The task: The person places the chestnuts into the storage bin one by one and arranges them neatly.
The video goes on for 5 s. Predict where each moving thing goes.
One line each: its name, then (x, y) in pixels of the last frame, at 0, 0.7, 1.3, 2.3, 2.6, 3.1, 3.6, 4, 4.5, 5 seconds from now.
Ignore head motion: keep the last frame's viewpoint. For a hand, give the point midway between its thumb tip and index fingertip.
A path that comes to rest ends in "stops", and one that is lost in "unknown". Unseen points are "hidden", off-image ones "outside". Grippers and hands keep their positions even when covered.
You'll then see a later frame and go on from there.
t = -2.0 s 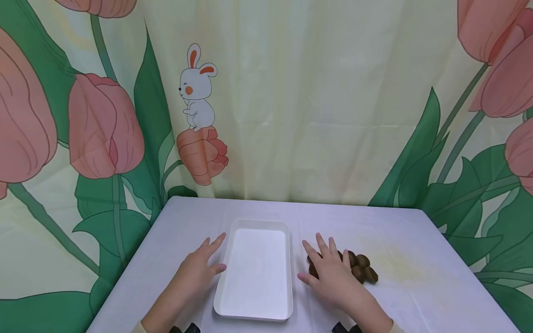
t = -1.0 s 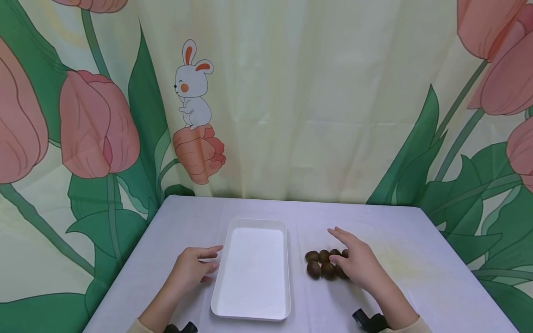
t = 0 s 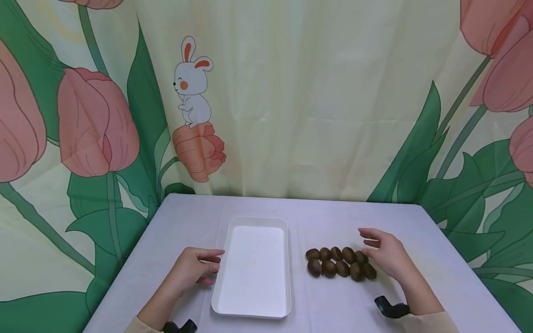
brown chestnut: (361, 256) (360, 255) (360, 254) (360, 245) (354, 241) (335, 239) (313, 235) (299, 231) (284, 229) (268, 227)
right hand: (364, 241) (366, 254) (365, 254) (364, 245) (357, 241) (337, 239) (315, 235) (301, 231) (285, 230) (269, 228)

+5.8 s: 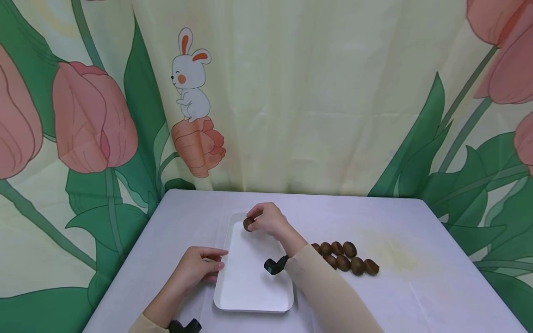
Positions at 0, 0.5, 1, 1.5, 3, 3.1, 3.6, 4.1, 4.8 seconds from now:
right hand: (249, 224) (245, 230) (244, 231) (242, 230) (259, 220) (262, 220) (281, 228) (309, 232) (346, 241)

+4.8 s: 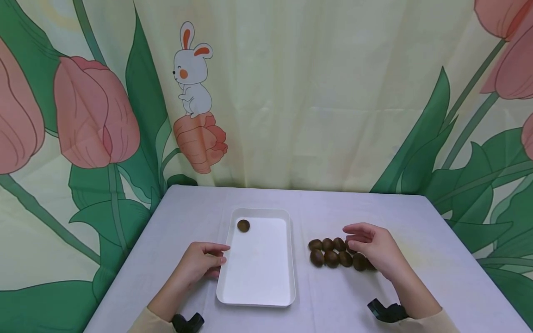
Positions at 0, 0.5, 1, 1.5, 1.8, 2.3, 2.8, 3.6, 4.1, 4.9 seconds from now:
brown chestnut: (371, 265) (371, 265) (371, 265) (374, 263) (374, 264) (373, 258) (351, 242) (303, 225) (283, 222) (257, 224)
right hand: (349, 237) (367, 243) (375, 251) (373, 260) (375, 262) (374, 256) (352, 242) (303, 224) (283, 221) (257, 224)

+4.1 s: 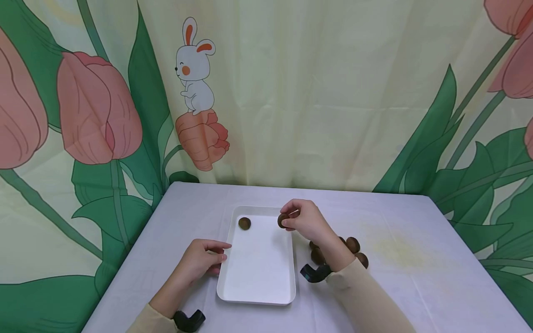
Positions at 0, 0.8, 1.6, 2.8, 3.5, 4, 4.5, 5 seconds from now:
brown chestnut: (284, 220) (258, 222) (248, 231) (244, 233) stops
right hand: (284, 220) (258, 222) (250, 231) (250, 232) (251, 231) (254, 227) (258, 224) (270, 221)

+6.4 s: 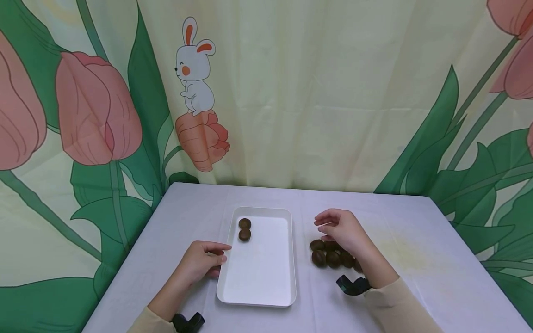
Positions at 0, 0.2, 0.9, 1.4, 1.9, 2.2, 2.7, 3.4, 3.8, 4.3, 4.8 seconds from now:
brown chestnut: (354, 246) (354, 246) (354, 246) (354, 246) (355, 247) (355, 248) (356, 244) (340, 239) (320, 239) (298, 231) (278, 227)
right hand: (320, 225) (328, 228) (355, 236) (359, 241) (356, 245) (356, 246) (357, 242) (341, 238) (322, 238) (300, 230) (279, 226)

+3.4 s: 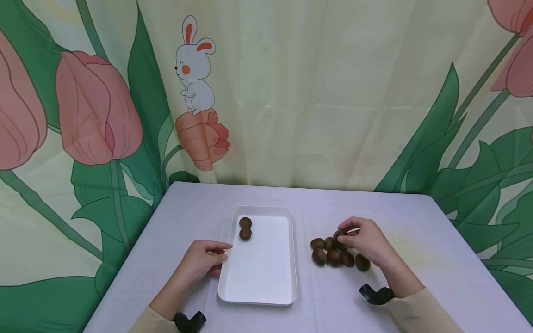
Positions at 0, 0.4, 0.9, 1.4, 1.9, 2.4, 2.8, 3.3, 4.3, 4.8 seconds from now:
brown chestnut: (341, 238) (321, 237) (298, 230) (279, 226) (262, 226) (254, 235) (251, 239) (249, 244) (245, 245) (244, 245)
right hand: (342, 236) (322, 237) (300, 229) (280, 225) (262, 225) (255, 233) (252, 237) (252, 243) stops

